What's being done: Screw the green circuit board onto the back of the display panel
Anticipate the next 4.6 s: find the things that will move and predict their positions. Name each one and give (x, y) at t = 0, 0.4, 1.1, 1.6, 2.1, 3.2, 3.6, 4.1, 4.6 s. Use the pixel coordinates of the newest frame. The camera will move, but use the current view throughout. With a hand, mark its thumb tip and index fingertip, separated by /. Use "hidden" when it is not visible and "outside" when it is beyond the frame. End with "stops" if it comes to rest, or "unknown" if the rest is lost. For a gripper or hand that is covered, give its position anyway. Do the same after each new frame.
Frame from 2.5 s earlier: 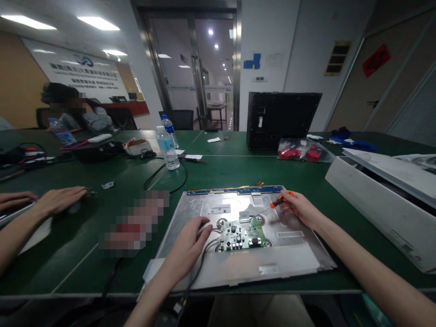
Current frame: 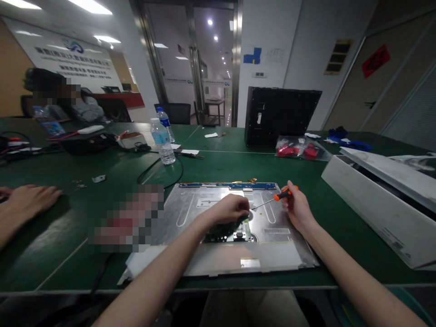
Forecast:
orange and black screwdriver: (277, 197) (273, 186) (267, 186) (264, 189) (264, 189) (271, 184) (275, 177) (274, 176) (261, 187)
right hand: (286, 181)/(286, 192) (285, 167)/(282, 178) (277, 167)/(275, 179) (272, 171)/(270, 181) (272, 171)/(270, 181) (282, 167)/(279, 177) (281, 167)/(284, 174) (274, 171)/(278, 165) (257, 185)/(263, 167)

